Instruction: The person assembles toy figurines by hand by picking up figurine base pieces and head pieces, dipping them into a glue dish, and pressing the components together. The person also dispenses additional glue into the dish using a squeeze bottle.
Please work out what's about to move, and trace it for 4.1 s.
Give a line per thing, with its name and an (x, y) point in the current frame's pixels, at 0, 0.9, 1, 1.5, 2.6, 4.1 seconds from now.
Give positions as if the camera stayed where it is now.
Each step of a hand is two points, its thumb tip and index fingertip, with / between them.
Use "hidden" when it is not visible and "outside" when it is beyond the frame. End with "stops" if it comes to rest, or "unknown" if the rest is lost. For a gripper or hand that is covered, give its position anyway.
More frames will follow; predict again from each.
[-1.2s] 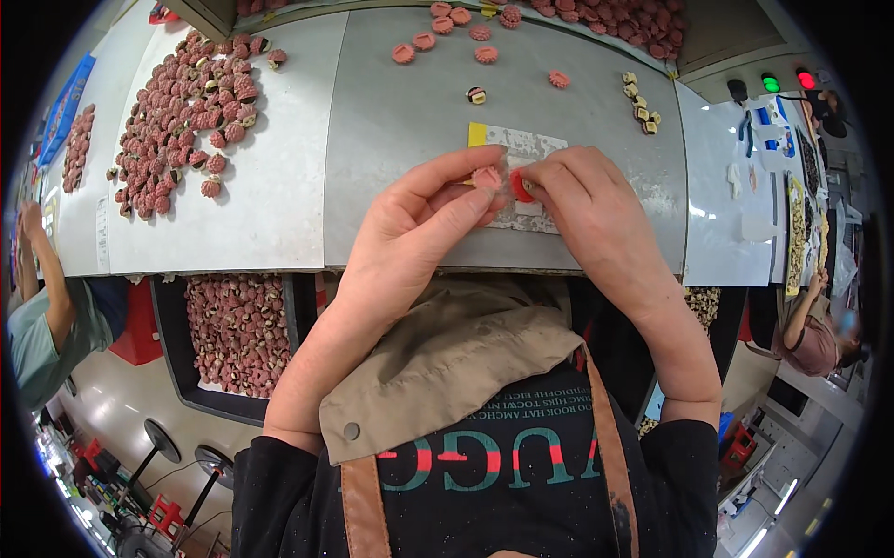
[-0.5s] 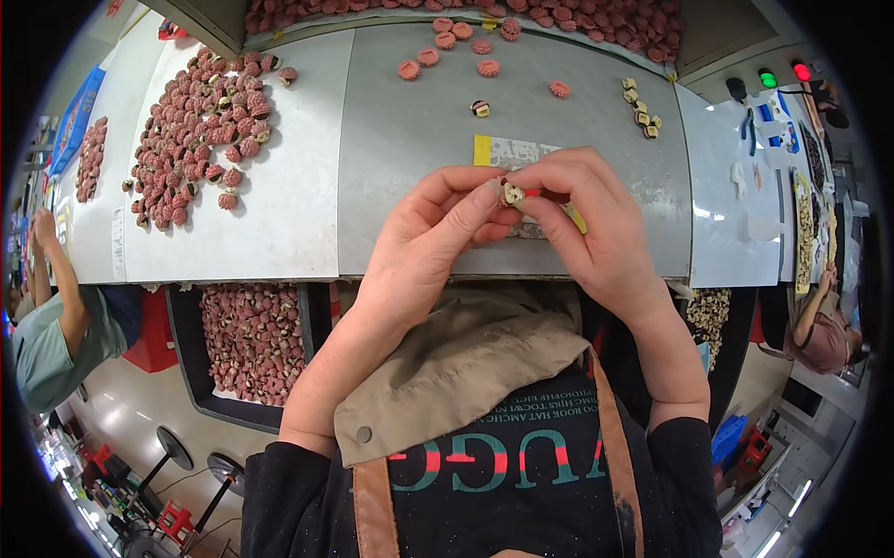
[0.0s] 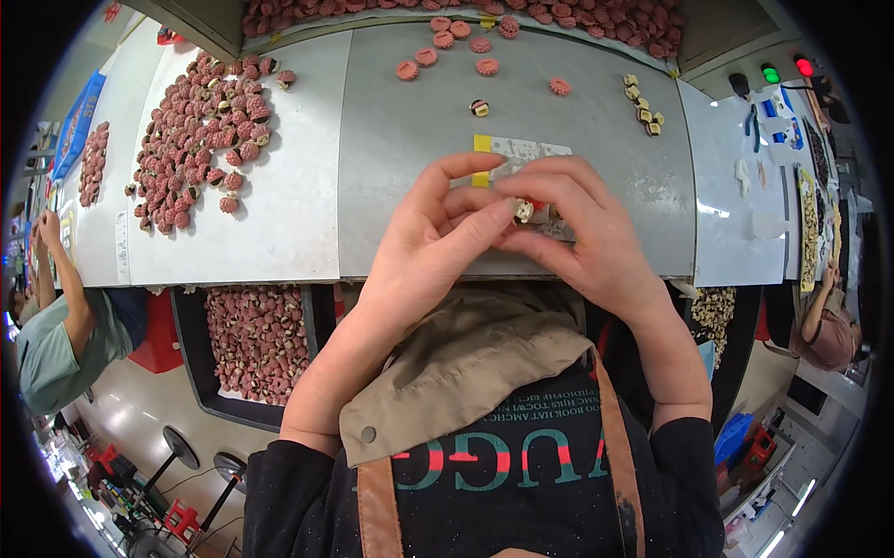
pink ridged figurine base: (511, 209) (498, 205) (460, 185) (294, 115) stops
cream and brown figurine head: (524, 211) (501, 214) (462, 193) (291, 121) stops
pink ridged figurine base: (407, 70) (407, 70) (407, 70) hidden hidden (473, 166)
cream and brown figurine head: (479, 107) (479, 107) (479, 107) (479, 107) (479, 107) (594, 155)
pink ridged figurine base: (486, 66) (486, 66) (486, 66) (495, 65) (522, 82) (522, 82)
left hand: (505, 207)/(499, 169) (493, 221)/(485, 179) (435, 193)/(437, 163) (483, 93)/(491, 68) (419, 82)/(422, 62) (453, 168)/(476, 143)
right hand: (517, 224)/(519, 188) (529, 223)/(537, 190) (565, 215)/(586, 183) (613, 215)/(660, 218) (604, 191)/(642, 203) (603, 167)/(594, 147)

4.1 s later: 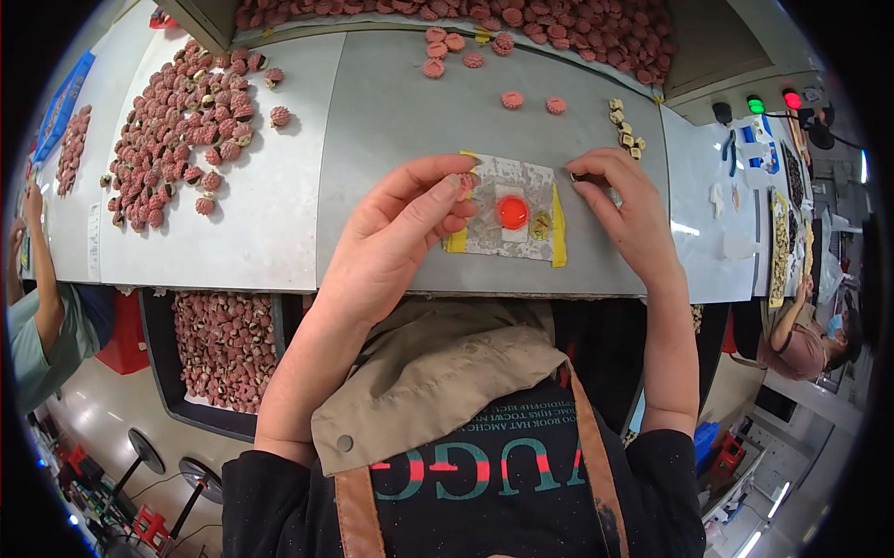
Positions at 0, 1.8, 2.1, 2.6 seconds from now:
pink ridged figurine base: (462, 184) (476, 201) (478, 205) (491, 219)
cream and brown figurine head: (577, 177) (516, 209) (490, 217) (505, 222)
left hand: (442, 185)/(464, 160) (453, 191)/(479, 177) (463, 191)/(491, 186) (487, 210)/(490, 180)
right hand: (584, 188)/(577, 169) (536, 218)/(530, 201) (515, 215)/(509, 192) (500, 234)/(506, 201)

